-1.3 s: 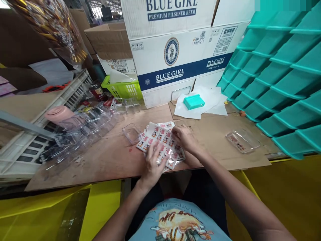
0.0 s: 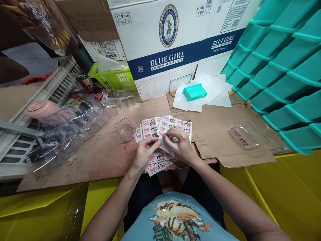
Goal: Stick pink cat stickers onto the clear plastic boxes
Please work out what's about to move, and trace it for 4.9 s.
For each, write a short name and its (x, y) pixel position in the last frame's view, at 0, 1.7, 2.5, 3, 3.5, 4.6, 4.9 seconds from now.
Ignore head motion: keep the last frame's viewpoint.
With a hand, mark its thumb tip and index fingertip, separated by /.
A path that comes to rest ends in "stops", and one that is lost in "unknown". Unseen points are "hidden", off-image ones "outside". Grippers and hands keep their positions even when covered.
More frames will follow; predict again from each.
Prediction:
clear plastic box: (126, 129) hidden (144, 141) (158, 146) (158, 147) stops
pink cat sticker: hidden (174, 137) (171, 147) (164, 147) (160, 147) (158, 146) (161, 148)
right hand: (164, 135)/(165, 141) (182, 138)/(182, 136) (181, 149)/(181, 147) (174, 151)/(174, 151) (172, 151)/(172, 151) (168, 150)/(169, 150) (168, 149)/(168, 150)

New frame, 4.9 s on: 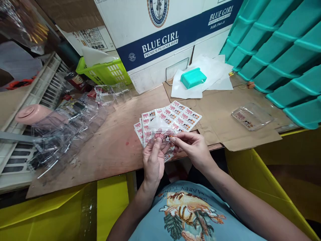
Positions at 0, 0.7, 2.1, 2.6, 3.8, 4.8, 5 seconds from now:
clear plastic box: (161, 140) (158, 137) (232, 100) stops
clear plastic box: hidden hidden hidden hidden hidden (88, 104) (81, 109)
short stack of clear plastic boxes: hidden hidden hidden hidden hidden (67, 115) (59, 115)
sheet of pink cat stickers: (176, 120) (176, 120) (173, 127) (166, 131) (145, 128) stops
pink cat sticker: (165, 139) hidden (232, 102) stops
pink cat sticker: hidden hidden hidden hidden (161, 124) (88, 79) (85, 73)
left hand: (161, 140)/(161, 137) (158, 138)/(160, 137) (163, 127)/(156, 116) (157, 126)/(158, 125) (168, 137)/(170, 117) (101, 116)/(97, 101) (97, 120)/(93, 106)
right hand: (172, 139)/(172, 141) (171, 152)/(169, 129) (182, 110)/(182, 110) (160, 124)/(159, 123) (170, 131)/(166, 118) (109, 101)/(95, 84) (103, 96)/(94, 79)

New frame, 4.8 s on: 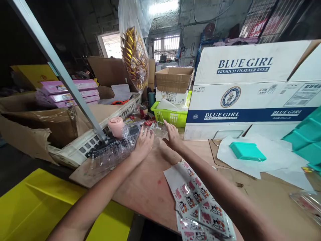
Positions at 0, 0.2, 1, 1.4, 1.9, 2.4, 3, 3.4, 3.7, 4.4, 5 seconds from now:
clear plastic box: (149, 133) (146, 135) (216, 203) (222, 208) (222, 209) (222, 210) (220, 210) (222, 210) (225, 213) (219, 211) (217, 212)
pink cat sticker: (161, 119) (164, 117) (232, 213) (228, 215) (226, 215) (225, 214) (224, 216) (226, 215) (229, 216) (220, 209) (218, 210)
left hand: (151, 144)/(156, 133) (150, 147)/(154, 136) (222, 214)/(221, 202) (232, 226)/(232, 219) (232, 227)/(230, 216) (230, 224)/(229, 216) (218, 210)/(224, 211) (217, 205)/(221, 208) (212, 197)/(221, 201) (207, 196)/(213, 196) (206, 197)/(212, 196)
right hand: (164, 137)/(163, 124) (165, 134)/(166, 122) outside/(249, 224) outside/(245, 231) outside/(240, 228) outside/(238, 226) outside/(233, 223) outside/(231, 219) (246, 224)/(236, 225) (234, 220)/(230, 223) (233, 220)/(229, 223)

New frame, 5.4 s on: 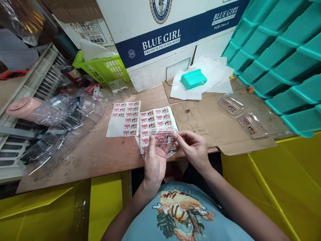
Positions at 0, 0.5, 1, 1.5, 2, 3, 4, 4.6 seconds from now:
clear plastic box: (164, 141) (169, 140) (165, 137) (167, 139) (167, 138) (164, 136) (166, 136) (225, 111)
pink cat sticker: (164, 139) (167, 149) (167, 164) (172, 138) (171, 139) (167, 139) (165, 136) hidden
left hand: (154, 135)/(158, 131) (156, 135)/(165, 131) (151, 132)/(162, 129) (153, 136)/(160, 134) (154, 136)/(160, 131) (159, 137)/(162, 136) (161, 134)/(164, 134) (175, 127)/(181, 121)
right hand: (175, 135)/(175, 140) (175, 160)/(167, 153) (182, 169)/(169, 159) (180, 140)/(179, 139) (178, 139)/(178, 138) (174, 139)/(174, 140) (181, 135)/(188, 138) (218, 117)/(222, 104)

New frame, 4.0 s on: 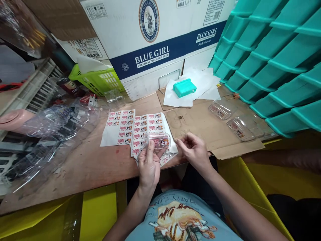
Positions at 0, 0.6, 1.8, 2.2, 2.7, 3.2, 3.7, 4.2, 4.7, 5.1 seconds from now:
clear plastic box: (159, 142) (211, 116) stops
sheet of pink cat stickers: (118, 128) (118, 128) (115, 128) (124, 131) (148, 142) (148, 140) (135, 144) stops
pink cat sticker: (160, 143) hidden (212, 118) stops
pink cat sticker: hidden hidden hidden hidden hidden hidden (162, 118) (155, 125) (157, 128) (151, 132)
left hand: (154, 141)/(156, 141) (165, 134)/(171, 127) (125, 138)/(115, 130) (107, 132)/(109, 127) (145, 131)/(146, 129) (146, 132)/(145, 130) (145, 128)/(148, 125) (154, 133)/(156, 131) (158, 132)/(156, 130) (143, 128)/(163, 128)
right hand: (173, 140)/(180, 143) (206, 122)/(208, 110) (120, 116)/(124, 110) (133, 106)/(138, 105) (146, 130)/(143, 128) (146, 130)/(145, 133) (167, 109)/(168, 113) (163, 121)/(161, 122) (161, 120)/(164, 121) (158, 133)/(155, 134)

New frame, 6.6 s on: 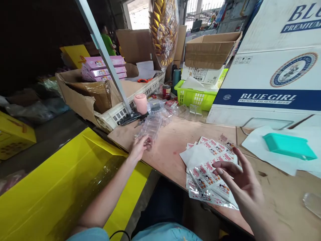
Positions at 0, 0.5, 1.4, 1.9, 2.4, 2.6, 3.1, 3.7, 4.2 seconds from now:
clear plastic box: hidden (155, 144) (175, 152) (208, 171) (219, 176) (218, 176) (217, 175) (217, 175) (219, 175)
clear plastic box: hidden hidden (203, 140) (196, 131) stops
long stack of clear plastic boxes: (151, 127) (159, 127) (165, 125) stops
pink cat sticker: (227, 142) (223, 146) (229, 116) (235, 168) (227, 179) (226, 178) (223, 177) (224, 176) (227, 178)
left hand: (148, 134)/(149, 138) (164, 151)/(166, 153) (169, 145)/(171, 143) (212, 174)/(212, 164) (224, 184)/(221, 173) (225, 184)/(222, 174) (224, 184)/(221, 172) stops
right hand: (219, 169)/(233, 147) (215, 173)/(231, 152) (196, 146)/(227, 122) (273, 219)/(246, 174) (266, 233)/(240, 188) (261, 231)/(236, 188) (252, 224)/(234, 188) (251, 223)/(234, 188) (253, 220)/(237, 187)

